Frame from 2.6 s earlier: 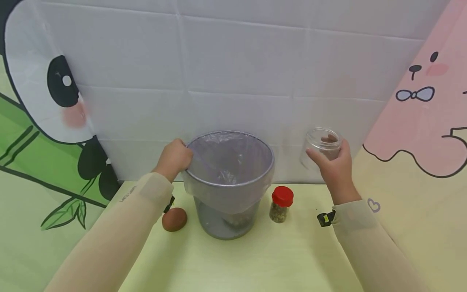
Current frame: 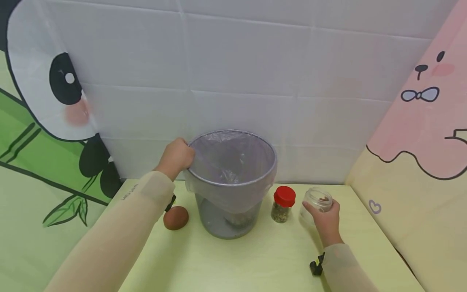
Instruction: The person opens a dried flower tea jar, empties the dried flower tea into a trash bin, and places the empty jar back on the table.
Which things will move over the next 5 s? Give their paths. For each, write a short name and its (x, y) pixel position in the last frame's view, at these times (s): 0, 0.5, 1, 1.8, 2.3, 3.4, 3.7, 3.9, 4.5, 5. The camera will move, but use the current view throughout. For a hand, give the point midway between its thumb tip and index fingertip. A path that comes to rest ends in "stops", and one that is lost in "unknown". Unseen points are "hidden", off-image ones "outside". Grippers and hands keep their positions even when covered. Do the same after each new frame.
right hand: (310, 199) (308, 202) (307, 203) (305, 203) (307, 204) (321, 184) (315, 191) (308, 194) (294, 198) (286, 197)

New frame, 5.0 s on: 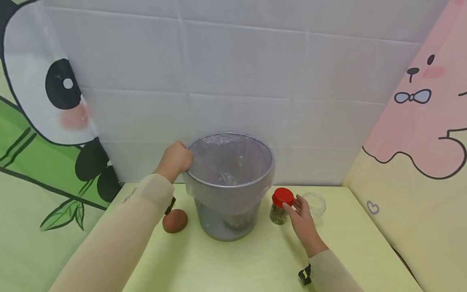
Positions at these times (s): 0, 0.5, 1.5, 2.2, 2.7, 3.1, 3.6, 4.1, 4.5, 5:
narrow clear jar of dried flower tea: (279, 213) (279, 214) (279, 213) (278, 213) (277, 214) (277, 218) (276, 226) (273, 228) (271, 229) (270, 233)
red jar lid: (283, 197) (284, 197) (284, 197) (283, 196) (282, 197) (283, 202) (282, 208) (278, 209) (277, 210) (274, 215)
left hand: (180, 152) (181, 152) (180, 152) (181, 152) (181, 152) (181, 151) (181, 151) (184, 151) (188, 150) (179, 163)
right hand: (284, 198) (276, 198) (272, 197) (269, 199) (269, 199) (269, 204) (266, 212) (262, 213) (260, 213) (257, 219)

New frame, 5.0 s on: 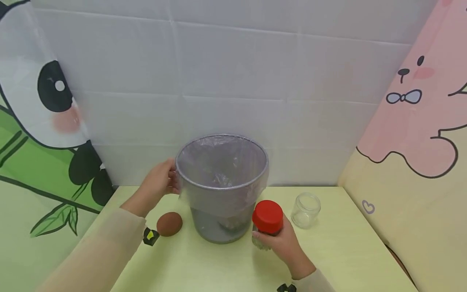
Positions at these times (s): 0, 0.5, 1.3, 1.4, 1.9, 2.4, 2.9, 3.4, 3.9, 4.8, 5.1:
narrow clear jar of dried flower tea: (263, 235) (259, 240) (246, 248) (246, 250) (240, 253) (239, 265) (236, 267) (236, 265) (234, 256) (238, 262) (238, 271)
red jar lid: (268, 217) (261, 221) (237, 239) (235, 241) (226, 248) (227, 264) (224, 266) (225, 263) (221, 249) (224, 260) (227, 269)
left hand: (172, 165) (174, 193) (214, 229) (217, 232) (227, 240) (230, 259) (226, 260) (224, 256) (216, 244) (226, 255) (227, 263)
right hand: (251, 220) (245, 226) (223, 246) (221, 247) (214, 255) (215, 270) (212, 271) (212, 268) (213, 257) (211, 261) (209, 272)

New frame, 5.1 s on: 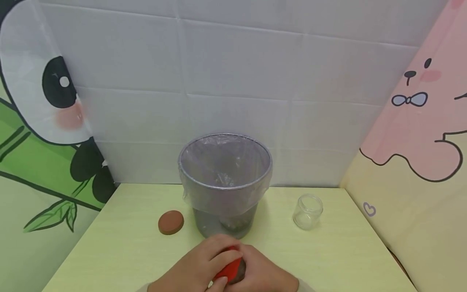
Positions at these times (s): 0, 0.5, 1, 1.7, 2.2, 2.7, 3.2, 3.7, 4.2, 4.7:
narrow clear jar of dried flower tea: (239, 270) (239, 268) (238, 267) (235, 256) (241, 250) (248, 247) (257, 242) (262, 239) (265, 237) (270, 235)
red jar lid: (229, 268) (229, 265) (226, 259) (207, 256) (182, 245) (157, 227) (143, 220) (138, 222) (137, 228) (137, 231)
left hand: (229, 262) (231, 256) (228, 252) (209, 248) (183, 238) (158, 221) (141, 215) (136, 218) (136, 224) (137, 227)
right hand: (211, 271) (211, 267) (212, 265) (219, 258) (225, 251) (231, 244) (241, 239) (246, 234) (250, 230) (254, 228)

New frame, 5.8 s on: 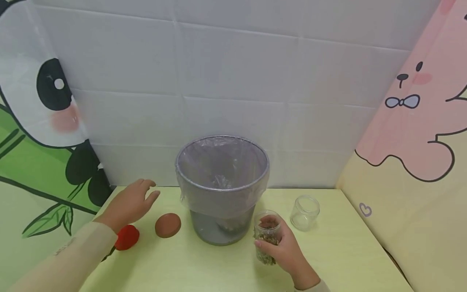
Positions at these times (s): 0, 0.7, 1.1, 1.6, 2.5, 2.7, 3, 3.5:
narrow clear jar of dried flower tea: (268, 236) (267, 237) (264, 239) (264, 240) (259, 232) (259, 232) (261, 229) (265, 221)
left hand: (152, 190) (170, 157) (177, 148) stops
right hand: (252, 228) (252, 230) (249, 232) (249, 232) (244, 224) (244, 224) (247, 222) (250, 214)

